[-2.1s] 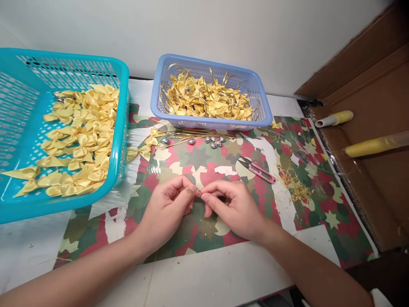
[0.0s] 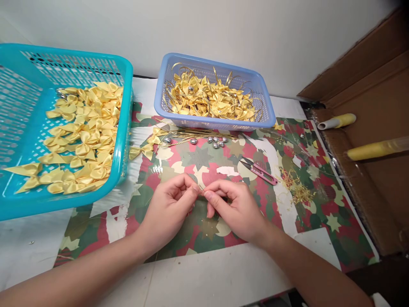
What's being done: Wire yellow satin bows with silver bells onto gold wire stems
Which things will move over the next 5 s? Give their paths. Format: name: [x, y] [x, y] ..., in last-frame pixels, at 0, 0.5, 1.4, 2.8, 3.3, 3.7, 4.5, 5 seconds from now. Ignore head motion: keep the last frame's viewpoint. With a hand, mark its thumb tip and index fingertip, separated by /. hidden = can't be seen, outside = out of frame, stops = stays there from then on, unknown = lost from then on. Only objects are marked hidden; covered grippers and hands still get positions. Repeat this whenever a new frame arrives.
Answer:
thin gold thread: [199, 191] [199, 191] [199, 191] [208, 206] [208, 200] [207, 195] [199, 193] [200, 192]
sewing needle: [202, 191] [201, 192] [201, 192] [210, 205] [211, 198] [214, 192] [202, 195] [202, 194]
left hand: [199, 186]/[194, 199] [198, 186]/[193, 199] [197, 186]/[193, 200] [212, 209]/[205, 220] [209, 200]/[201, 211] [206, 193]/[199, 206] [198, 190]/[191, 202] [199, 187]/[191, 201]
right hand: [205, 194]/[203, 203] [204, 194]/[203, 203] [205, 194]/[202, 203] [211, 208]/[217, 214] [213, 197]/[220, 205] [214, 191]/[220, 196] [202, 197]/[207, 206] [203, 196]/[206, 207]

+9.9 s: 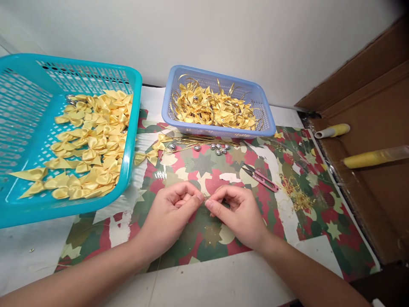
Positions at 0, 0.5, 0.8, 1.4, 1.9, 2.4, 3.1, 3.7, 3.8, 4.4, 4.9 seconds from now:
pink thread snips: [261, 177] [261, 177] [261, 177] [261, 177] [261, 177] [261, 177] [261, 177] [244, 169] [234, 174] [212, 191] [218, 190]
right hand: [205, 203]/[209, 209] [205, 204]/[210, 210] [205, 204]/[209, 210] [205, 204]/[208, 210] [205, 203]/[209, 209] [213, 195]/[210, 197] [238, 177]/[240, 180] [249, 173]/[244, 174] [241, 179]/[231, 183] [218, 191]/[214, 207] [221, 187]/[219, 204]

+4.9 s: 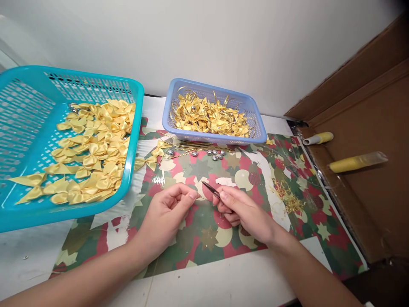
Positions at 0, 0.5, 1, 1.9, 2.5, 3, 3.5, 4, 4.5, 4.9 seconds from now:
pink thread snips: [215, 193] [213, 195] [227, 173] [235, 176] stops
left hand: [198, 190]/[193, 205] [198, 190]/[193, 206] [197, 191]/[191, 206] [196, 191]/[191, 205] [199, 195]/[196, 208] [196, 196]/[191, 208] stops
right hand: [218, 191]/[216, 207] [217, 193]/[218, 208] [229, 174]/[228, 176] [218, 192]/[215, 202] [211, 199]/[207, 209] [206, 200]/[203, 209] [204, 205]/[201, 209] [203, 205]/[202, 209] [204, 202]/[202, 211] [205, 201]/[204, 210]

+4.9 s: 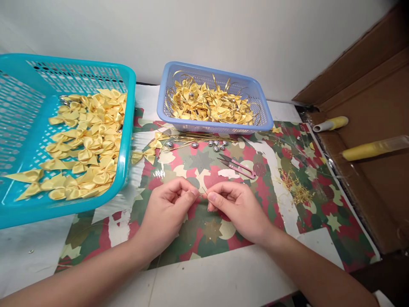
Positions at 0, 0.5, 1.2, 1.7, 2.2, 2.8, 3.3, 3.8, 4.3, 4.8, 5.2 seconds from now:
thin gold thread: [199, 193] [200, 193] [200, 193] [201, 193] [201, 194] [202, 193] [204, 193] [205, 196] [208, 194] [210, 237] [190, 266]
left hand: [196, 188]/[193, 202] [196, 189]/[192, 202] [197, 189]/[194, 201] [197, 189]/[194, 201] [199, 191]/[195, 203] [201, 189]/[197, 201] [202, 191]/[201, 201] [205, 191]/[200, 201] [214, 194]/[203, 198] unknown
right hand: [206, 194]/[206, 203] [209, 191]/[211, 207] [206, 191]/[204, 202] [205, 192]/[203, 202] [205, 193]/[203, 203] [205, 196]/[202, 205] [206, 196]/[204, 207] [202, 202]/[205, 211] [208, 204]/[211, 210] [225, 241]/[228, 245] [247, 228]/[240, 208]

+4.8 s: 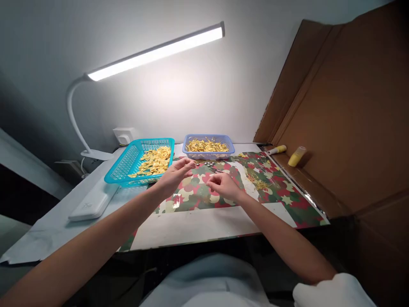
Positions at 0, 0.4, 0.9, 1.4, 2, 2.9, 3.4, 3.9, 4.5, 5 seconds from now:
thin gold thread: [198, 169] [193, 181] [208, 184] [205, 176] [214, 167] [214, 171] [213, 173] [213, 175] [214, 159] [216, 157]
left hand: [196, 162]/[194, 166] [173, 185]/[173, 187] [190, 218]/[190, 220] [189, 206]/[192, 197] [209, 186]/[212, 170] [207, 192]/[208, 185] [206, 192]/[207, 186] [205, 194]/[207, 189] [206, 168]/[208, 164] [213, 167]/[215, 163]
right hand: [207, 184]/[209, 189] [216, 180]/[215, 178] [223, 168]/[222, 165] [219, 161]/[220, 163] [219, 161]/[220, 164] [221, 160]/[222, 164] [222, 159]/[222, 163] [223, 158]/[224, 160] [219, 150]/[220, 154] [217, 146]/[218, 150]

